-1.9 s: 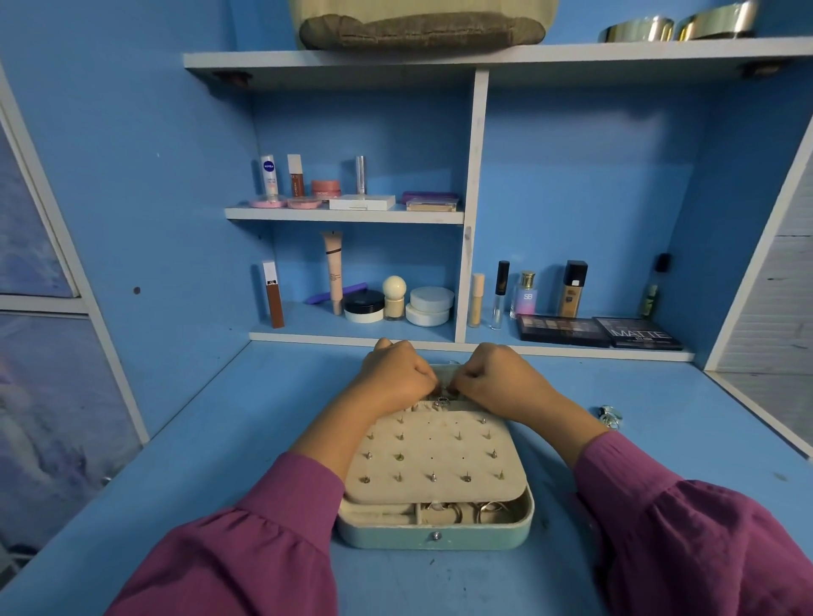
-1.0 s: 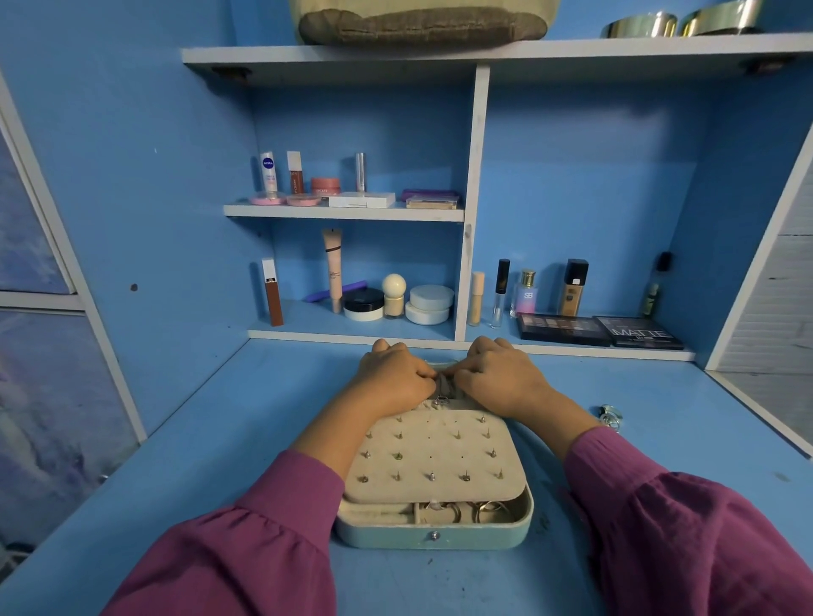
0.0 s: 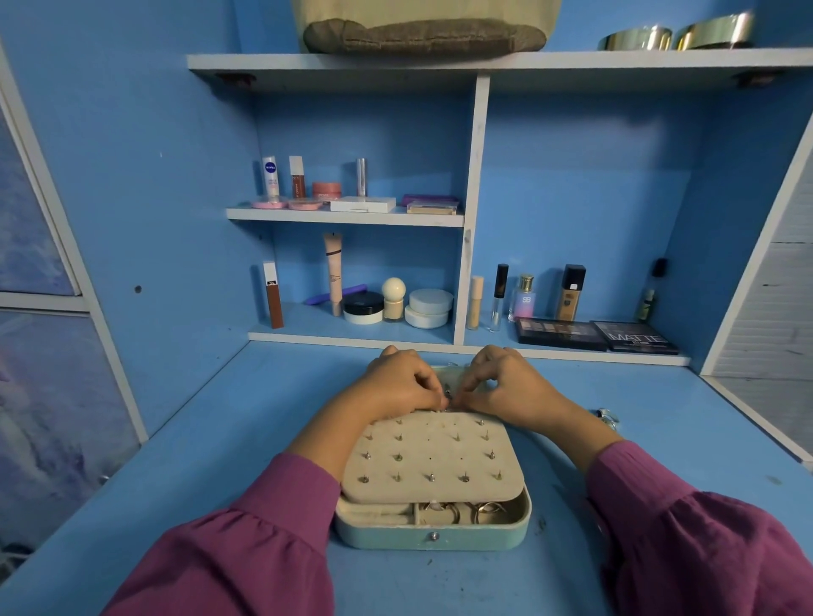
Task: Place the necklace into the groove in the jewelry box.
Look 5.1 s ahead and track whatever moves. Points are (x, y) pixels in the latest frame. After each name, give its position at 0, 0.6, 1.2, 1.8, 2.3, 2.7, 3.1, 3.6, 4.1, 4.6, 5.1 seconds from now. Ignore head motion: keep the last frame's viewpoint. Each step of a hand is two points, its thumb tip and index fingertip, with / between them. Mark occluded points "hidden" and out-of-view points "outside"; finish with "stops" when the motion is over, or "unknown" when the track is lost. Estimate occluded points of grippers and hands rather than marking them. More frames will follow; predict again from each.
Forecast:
thin chain necklace: (448, 400) (443, 384) hidden hidden hidden hidden hidden hidden hidden hidden hidden
left hand: (446, 400)/(446, 400) (445, 374)/(441, 381) (440, 378)/(437, 394) (447, 364)/(444, 392) (444, 353)/(427, 387) (445, 355)/(437, 395) (447, 368)/(436, 403) (445, 369)/(440, 395) (447, 403)/(443, 410) (433, 373)/(437, 386) (445, 388)/(437, 407)
right hand: (448, 400)/(454, 399) (450, 392)/(452, 398) (451, 389)/(455, 394) (452, 388)/(456, 393) (451, 370)/(445, 389) (452, 370)/(451, 385) (450, 374)/(450, 392) (452, 365)/(447, 391) (447, 389)/(451, 397) (467, 362)/(450, 380) (456, 372)/(447, 391)

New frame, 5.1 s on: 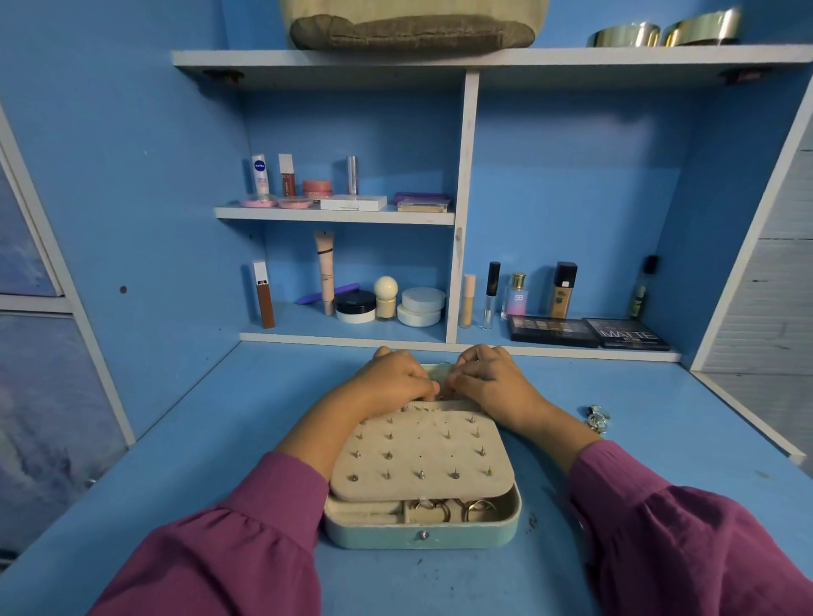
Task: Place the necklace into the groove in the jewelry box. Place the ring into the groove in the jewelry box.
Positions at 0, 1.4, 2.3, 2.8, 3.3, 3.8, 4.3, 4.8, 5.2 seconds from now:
mint green jewelry box: (423, 466) (423, 464) (421, 461) (423, 464) (423, 464) (422, 457) (421, 458) (415, 457) (399, 454)
left hand: (437, 386)/(429, 406) (385, 344)/(383, 393) (384, 361)/(392, 403) (332, 436)/(362, 416) (352, 427)/(359, 411) (351, 394)/(354, 394) (358, 385)/(353, 391) (334, 374)/(337, 390) (318, 379)/(324, 386)
right hand: (447, 371)/(439, 389) (447, 362)/(432, 392) (487, 429)/(472, 414) (502, 445)/(468, 416) (491, 403)/(488, 425) (483, 386)/(475, 391) (474, 396)/(482, 389) (468, 398)/(463, 391) (468, 393)/(458, 391)

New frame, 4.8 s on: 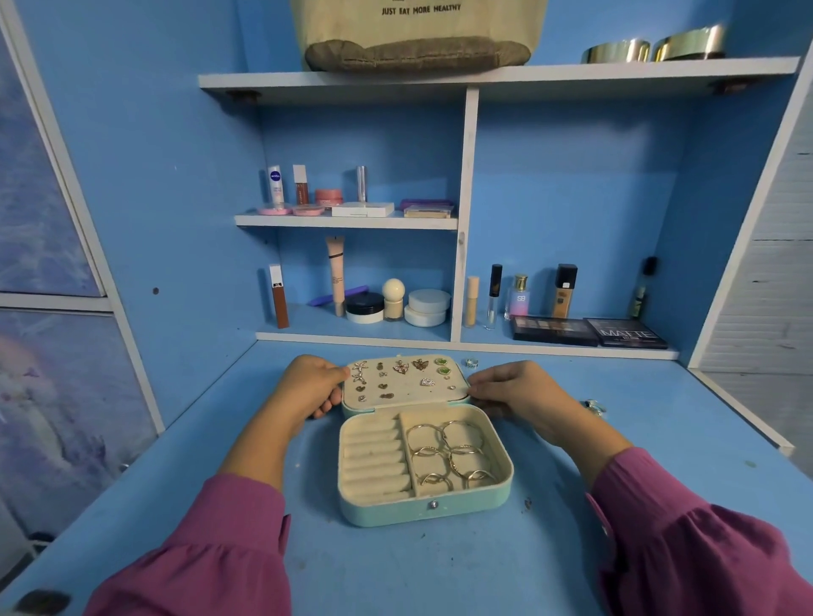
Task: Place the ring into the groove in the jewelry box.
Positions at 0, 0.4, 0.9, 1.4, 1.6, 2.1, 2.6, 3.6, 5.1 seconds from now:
slim silver ring with small setting: (470, 362) (470, 362) (470, 362) (477, 370) (498, 357) (528, 363) (527, 361) (451, 363) (384, 409)
dark ornate silver ring: hidden hidden hidden hidden hidden (531, 387) (482, 380) (380, 364) (361, 409)
left hand: (345, 370)/(348, 384) (330, 374)/(335, 381) (394, 340)/(400, 340) (461, 361)/(464, 358) (463, 365)/(471, 362) (518, 394)/(531, 370) (519, 402)/(513, 396) (372, 361)/(379, 366) (364, 411)/(365, 408)
right hand: (469, 392)/(465, 385) (470, 387)/(461, 386) (492, 369)/(480, 364) (489, 366)/(477, 364) (508, 353)/(502, 367) (531, 359)/(534, 373) (531, 360)/(540, 374) (459, 358)/(452, 372) (388, 395)/(382, 395)

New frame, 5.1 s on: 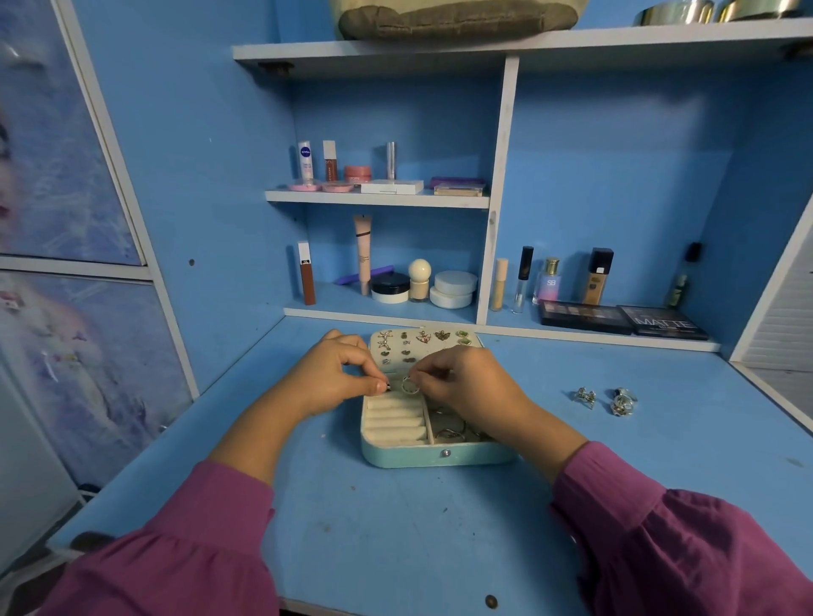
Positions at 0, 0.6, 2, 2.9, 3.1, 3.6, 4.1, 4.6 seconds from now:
left hand: (388, 387)/(391, 384) (390, 390)/(392, 385) (396, 400)/(397, 399) (403, 373)/(403, 375) (405, 360)/(406, 362) (404, 367)/(404, 368) (435, 337)/(438, 340) (567, 383)/(587, 371)
right hand: (413, 373)/(407, 372) (404, 383)/(398, 377) (406, 382)/(393, 384) (479, 332)/(469, 333) (506, 347)/(492, 338) (505, 349)/(505, 344) (554, 353)/(549, 360) (618, 388)/(638, 396)

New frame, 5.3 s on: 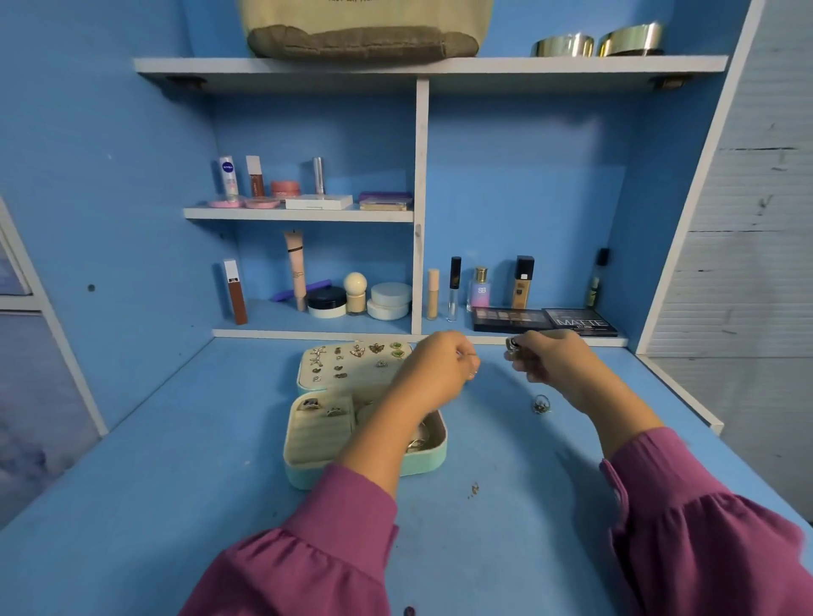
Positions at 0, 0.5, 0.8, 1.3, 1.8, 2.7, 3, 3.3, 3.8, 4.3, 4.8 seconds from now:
jeweled silver ring: (413, 400) (338, 402) (308, 419) (305, 423) (309, 425) (311, 426) (312, 426) (312, 425) (319, 415) stops
silver ring with black stone: (513, 345) (452, 359) (398, 367) (349, 399) (332, 423) (327, 431) (329, 434) (330, 433) (341, 424) (347, 420) (347, 420)
left hand: (473, 356)/(475, 362) (339, 399)/(351, 386) (310, 415)/(316, 405) (307, 425)/(315, 412) (305, 429)/(308, 418) (303, 429)/(309, 416) (307, 427)/(309, 416) (304, 425)/(309, 415) (315, 414)/(318, 404) (335, 373)/(339, 370) (453, 368)/(462, 367)
right hand: (518, 340)/(512, 352) (461, 348)/(452, 349) (411, 361)/(396, 358) (354, 391)/(347, 393) (336, 419)/(324, 410) (344, 420)/(314, 422) (335, 425)/(318, 417) (335, 423)/(317, 417) (347, 416)/(330, 407) (434, 369)/(427, 369) (526, 401)/(539, 405)

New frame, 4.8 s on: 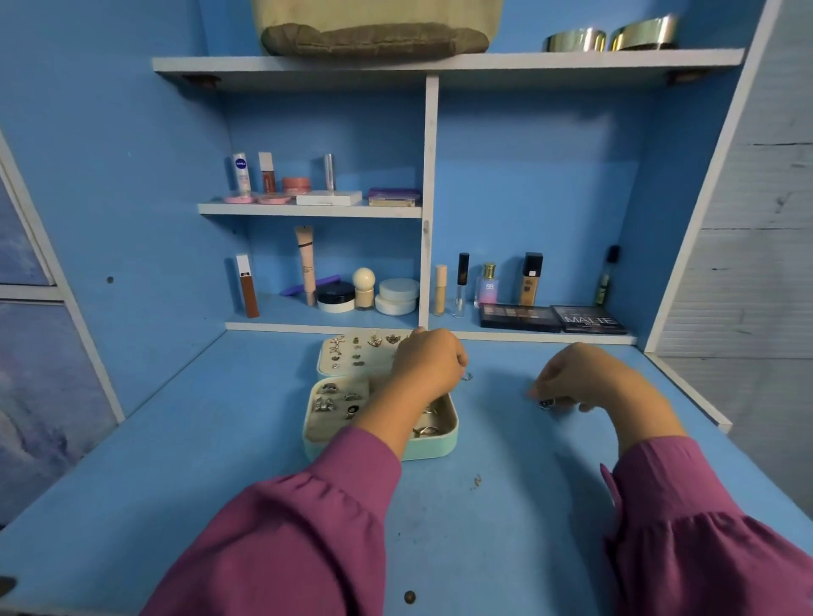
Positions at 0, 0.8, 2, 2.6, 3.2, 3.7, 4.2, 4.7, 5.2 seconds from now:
large silver flower ring: (546, 401) (497, 393) hidden (401, 364) (353, 409) (340, 421) (340, 428) (334, 428) (333, 432)
thin silver band ring: (465, 376) hidden (332, 401) (326, 419) (326, 425) stops
left hand: (459, 363)/(468, 362) (447, 364)/(447, 373) (325, 396)/(332, 392) (324, 411)/(331, 409) (320, 430)/(329, 420) stops
right hand: (531, 396)/(543, 400) (493, 400)/(504, 398) (457, 369)/(461, 372) (406, 362)/(407, 365) (364, 404)/(360, 396) (350, 415)/(345, 408) (354, 415)/(340, 414) (341, 426)/(336, 418) (339, 435)/(327, 417)

